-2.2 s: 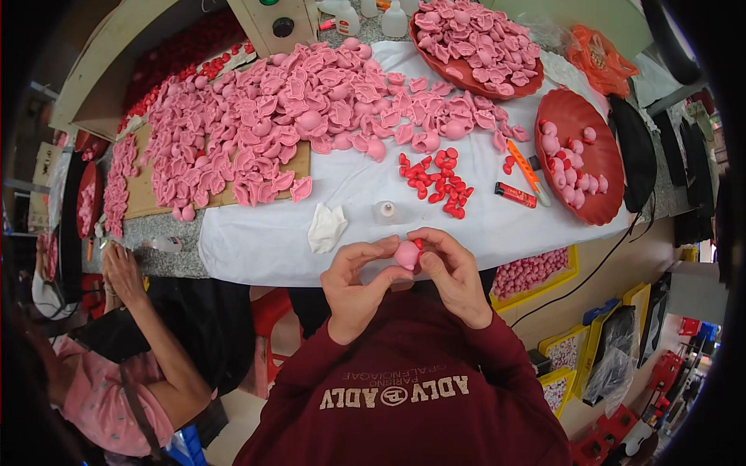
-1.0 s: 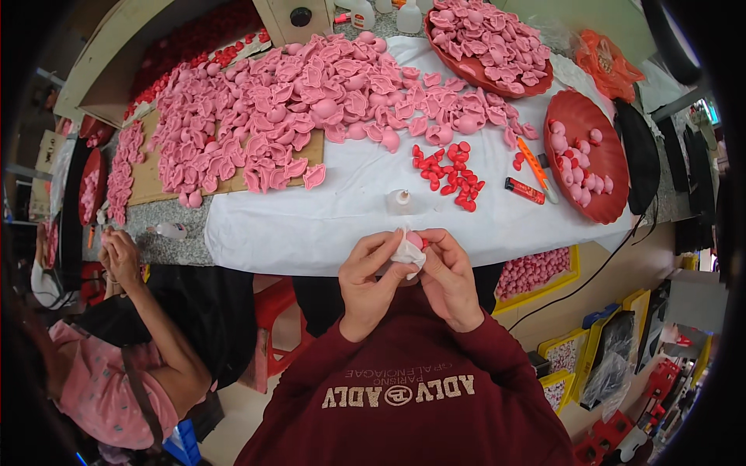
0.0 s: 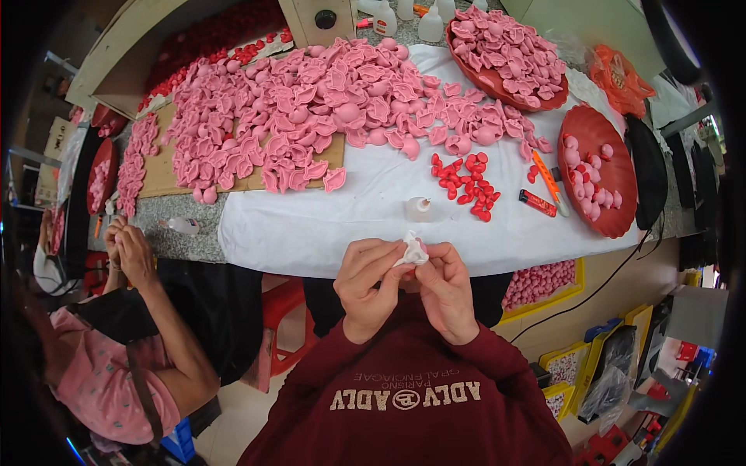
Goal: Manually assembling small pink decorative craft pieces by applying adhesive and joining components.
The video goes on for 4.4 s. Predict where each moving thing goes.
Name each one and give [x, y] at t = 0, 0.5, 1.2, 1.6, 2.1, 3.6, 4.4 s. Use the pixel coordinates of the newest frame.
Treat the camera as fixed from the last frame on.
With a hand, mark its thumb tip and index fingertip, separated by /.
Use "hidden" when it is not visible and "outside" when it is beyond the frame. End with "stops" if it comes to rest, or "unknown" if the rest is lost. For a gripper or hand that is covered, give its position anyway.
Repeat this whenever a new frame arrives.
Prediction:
pink ball-shaped craft piece with red base: [421, 250] [413, 253] [410, 247] [388, 241] [385, 251] [371, 255] [373, 258]
crumpled white tissue: [411, 250] [359, 228] [351, 208] [361, 201] stops
orange utility knife: [548, 181] [548, 181] [548, 181] [548, 181] [548, 181] [548, 179] [397, 269]
left hand: [405, 262]/[404, 244] [356, 231]/[352, 234] [346, 219]/[345, 212] [355, 237]/[363, 225] [388, 274]/[382, 237] [373, 272]/[368, 232] [387, 273]/[366, 249]
right hand: [428, 259]/[422, 248] [425, 262]/[423, 234] [425, 251]/[417, 231] [405, 248]/[394, 227] [398, 258]/[394, 234] [560, 193]/[558, 174] [412, 277]/[408, 257]

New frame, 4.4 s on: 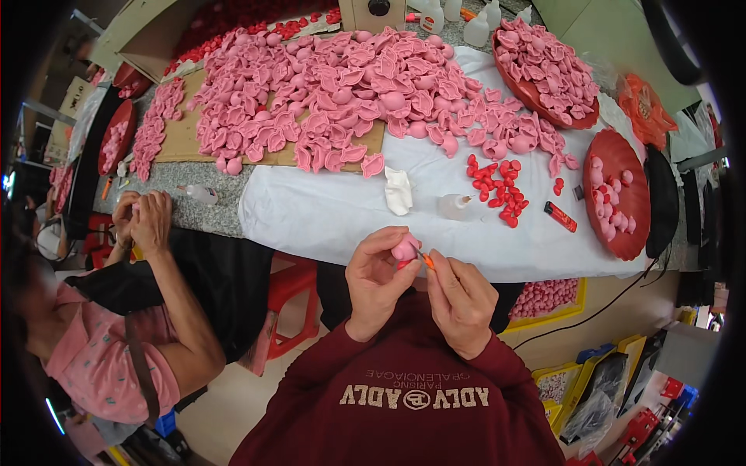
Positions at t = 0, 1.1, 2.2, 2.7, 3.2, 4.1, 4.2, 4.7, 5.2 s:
pink ball-shaped craft piece with red base: [403, 249] [396, 246] [438, 255] [441, 259] [445, 262] stops
orange utility knife: [429, 262] [522, 234] stops
small red square pad: hidden hidden hidden [472, 258] [461, 258] hidden hidden hidden [480, 241]
left hand: [414, 266]/[399, 238] [391, 243]/[395, 229] [434, 271]/[438, 232] [445, 282]/[446, 244] [446, 282]/[449, 247] stops
right hand: [439, 272]/[441, 252] [564, 189]/[568, 187] [572, 217]/[577, 212] [473, 261]/[481, 254] [475, 255]/[481, 253] [463, 262]/[467, 263] [463, 261]/[468, 264] [460, 258]/[466, 260] [491, 241]/[493, 243]

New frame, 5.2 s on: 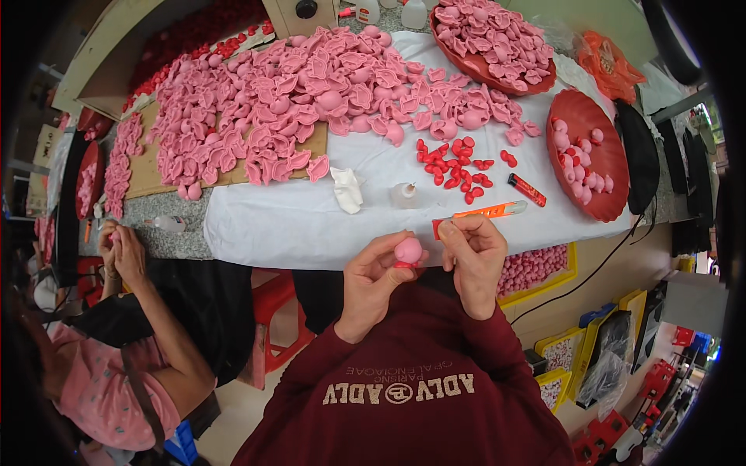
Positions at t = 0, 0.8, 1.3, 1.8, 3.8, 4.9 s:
pink ball-shaped craft piece with red base: [408, 252] [404, 253] [407, 254] [409, 261] [430, 279] [414, 257]
small red square pad: [438, 228] hidden hidden [444, 236] [442, 224] [461, 247]
left hand: [415, 273]/[407, 234] [410, 268]/[403, 231] [412, 269]/[405, 235] [413, 283]/[407, 248] [431, 295]/[429, 260] [419, 284]/[415, 251]
right hand: [449, 226]/[452, 228] [418, 253]/[424, 251] [419, 255]/[426, 255] [447, 235]/[453, 237] [450, 223]/[456, 226] [467, 240]/[469, 235]

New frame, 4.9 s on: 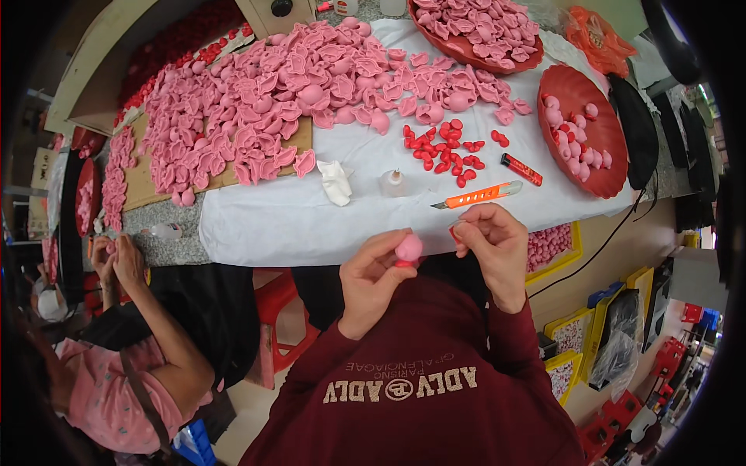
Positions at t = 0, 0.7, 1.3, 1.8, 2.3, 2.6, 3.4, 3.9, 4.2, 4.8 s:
pink ball-shaped craft piece with red base: [408, 248] [401, 246] [399, 245] [397, 246] [394, 246] [396, 244] [398, 243] [395, 241] [391, 242] [516, 262]
small red square pad: [455, 234] [426, 248] hidden hidden hidden [430, 198] [435, 189] stops
left hand: [415, 275]/[409, 243] [410, 270]/[396, 234] [405, 264]/[392, 229] [405, 267]/[394, 232] [403, 266]/[393, 233] [400, 263]/[392, 228] [402, 261]/[393, 223] [403, 260]/[391, 224] [398, 262]/[386, 226] [440, 273]/[449, 253]
right hand: [461, 227]/[463, 222] [430, 242]/[438, 240] [409, 254]/[417, 252] [416, 239]/[420, 241] [414, 236]/[420, 239] [440, 188]/[438, 176] [420, 234]/[413, 236] [406, 242]/[401, 229] [408, 247]/[403, 230] [530, 259]/[526, 257]

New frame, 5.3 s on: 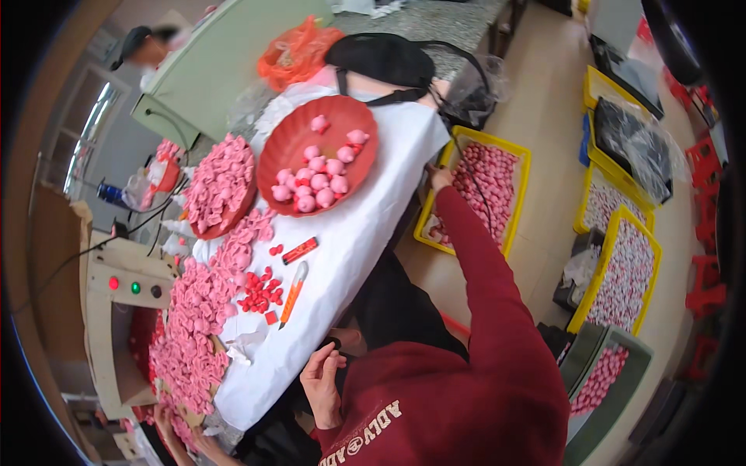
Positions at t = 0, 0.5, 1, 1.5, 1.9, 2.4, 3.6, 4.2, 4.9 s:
red scalloped plate: [221, 189] [221, 189] [221, 189] [221, 189] [221, 189] [221, 189] [235, 174] [211, 179] [201, 196]
left hand: [332, 355]/[331, 342] [332, 348]/[336, 341] [315, 370]/[317, 361] [245, 374]/[245, 367] [232, 253]/[229, 241] [217, 227]/[212, 225] [223, 219]/[222, 205] [199, 222]/[199, 222] [200, 236]/[200, 229]
right hand: [429, 161]/[435, 166] [460, 224]/[456, 222] [409, 311]/[416, 306] [270, 164]/[275, 164] [271, 198]/[274, 194] [242, 121]/[252, 118] [240, 113]/[248, 123] [213, 121]/[213, 117] [205, 139]/[195, 136]

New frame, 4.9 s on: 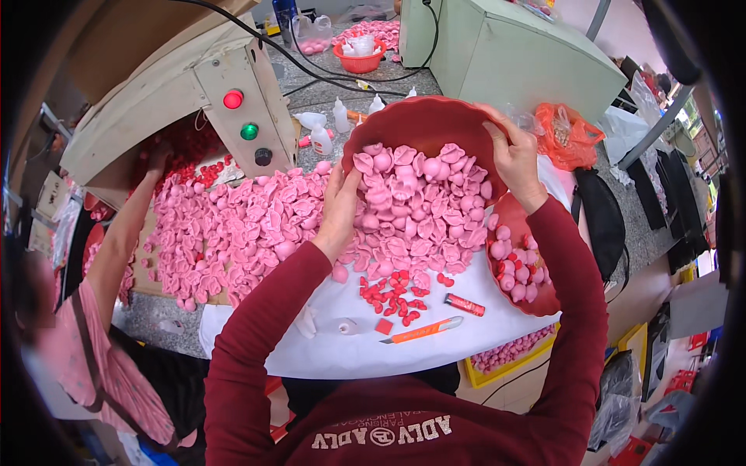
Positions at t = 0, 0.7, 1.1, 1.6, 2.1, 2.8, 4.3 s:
red scalloped plate: [427, 157] [420, 146] [423, 153] [501, 112] [574, 164] [484, 140] [492, 147]
left hand: [357, 168]/[355, 154] [360, 182]/[350, 162] [357, 195]/[347, 162] [355, 194]/[352, 167] [474, 173]/[475, 166] [451, 199]/[444, 198] [422, 188]/[422, 179]
right hand: [490, 125]/[483, 107] [506, 134]/[489, 113] [517, 157]/[498, 132] [587, 130]/[592, 108] [609, 180]/[599, 181] [513, 136]/[502, 140] [540, 178]/[548, 174]

